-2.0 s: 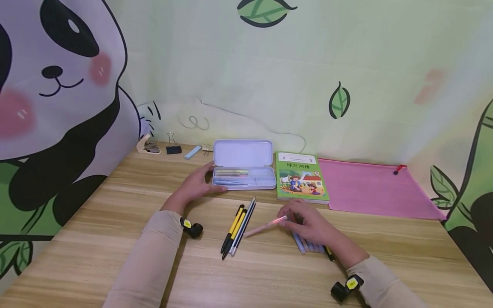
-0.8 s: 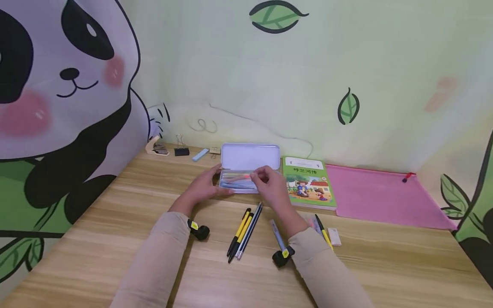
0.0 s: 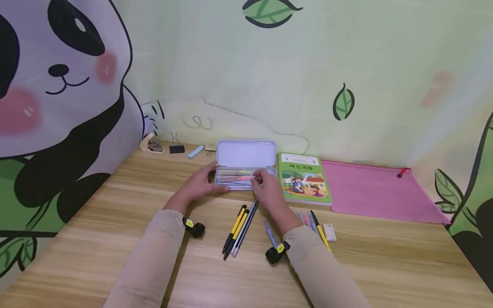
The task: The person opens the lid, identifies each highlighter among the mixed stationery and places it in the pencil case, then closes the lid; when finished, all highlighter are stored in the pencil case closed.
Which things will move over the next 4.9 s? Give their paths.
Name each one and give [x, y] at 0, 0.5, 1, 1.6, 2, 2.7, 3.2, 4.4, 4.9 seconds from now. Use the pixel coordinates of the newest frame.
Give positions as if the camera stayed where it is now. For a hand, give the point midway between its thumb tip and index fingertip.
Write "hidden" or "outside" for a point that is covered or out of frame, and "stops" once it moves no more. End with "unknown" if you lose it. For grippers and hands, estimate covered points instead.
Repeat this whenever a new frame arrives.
blue highlighter: [270, 234] [270, 234] [270, 234] [270, 234] [270, 234] [275, 247] [270, 253] [260, 244] [252, 194]
right hand: [249, 176] [250, 176] [246, 175] [265, 205] [266, 222] [263, 223] [264, 230] [263, 233] [259, 186]

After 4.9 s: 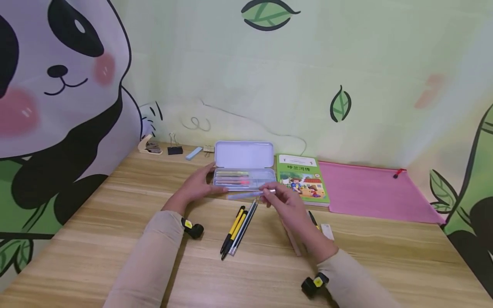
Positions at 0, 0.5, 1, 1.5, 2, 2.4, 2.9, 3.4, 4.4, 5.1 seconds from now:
blue highlighter: [250, 194] [234, 178] [234, 179] [234, 180] stops
peach highlighter with orange tip: [293, 242] [293, 242] [293, 242] [293, 242] [293, 242] [293, 242] [293, 242] [293, 242] [293, 242] [270, 230]
right hand: [257, 187] [242, 170] [245, 174] [246, 179] [247, 180] [245, 177] [272, 181] [292, 204] [277, 217] [276, 223]

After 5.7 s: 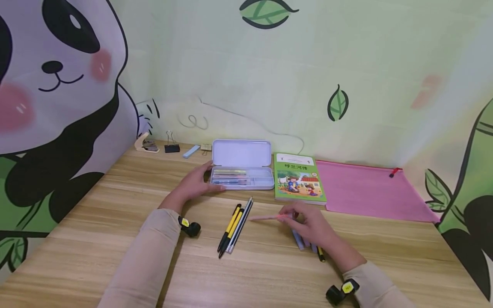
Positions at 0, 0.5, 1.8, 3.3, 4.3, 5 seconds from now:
peach highlighter with orange tip: [270, 218] [271, 211] [233, 182] [233, 173] stops
right hand: [276, 212] [281, 201] [247, 181] [244, 166] [233, 174] [262, 198]

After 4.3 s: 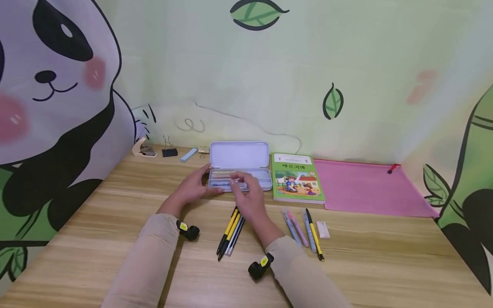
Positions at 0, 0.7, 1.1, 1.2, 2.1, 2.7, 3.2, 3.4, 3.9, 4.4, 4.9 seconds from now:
blue highlighter: [291, 228] [291, 228] [291, 228] [291, 228] [271, 227] [271, 216] [277, 203] [278, 198] [242, 203] [233, 179] [230, 172]
right hand: [230, 176] [260, 199] [279, 209] [279, 209] [277, 219] [277, 212] [285, 195] [288, 191] [256, 198] [244, 173] [240, 165]

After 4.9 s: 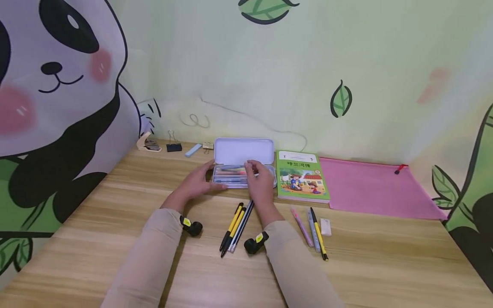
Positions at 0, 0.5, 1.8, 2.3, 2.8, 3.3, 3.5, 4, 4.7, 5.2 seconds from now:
purple highlighter with pink tip: [302, 228] [302, 228] [302, 228] [302, 228] [302, 228] [302, 228] [302, 228] [302, 228] [281, 226] [280, 217]
right hand: [244, 162] [248, 163] [248, 165] [249, 169] [256, 179] [282, 198] [291, 204] [288, 208] [285, 214] [285, 210]

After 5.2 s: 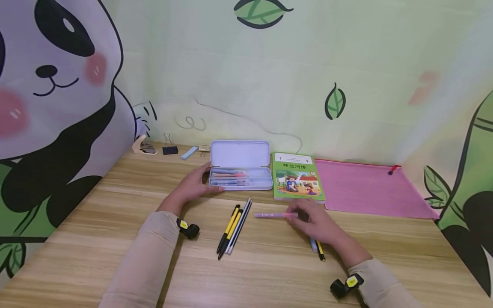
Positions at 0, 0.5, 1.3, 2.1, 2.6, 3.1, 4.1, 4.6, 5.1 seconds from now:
purple highlighter with pink tip: [276, 216] [280, 207] [246, 199] [234, 173] [236, 173] [232, 174] stops
right hand: [281, 212] [286, 201] [256, 197] [241, 172] [244, 169] [242, 171] [244, 172] [242, 176] [265, 201]

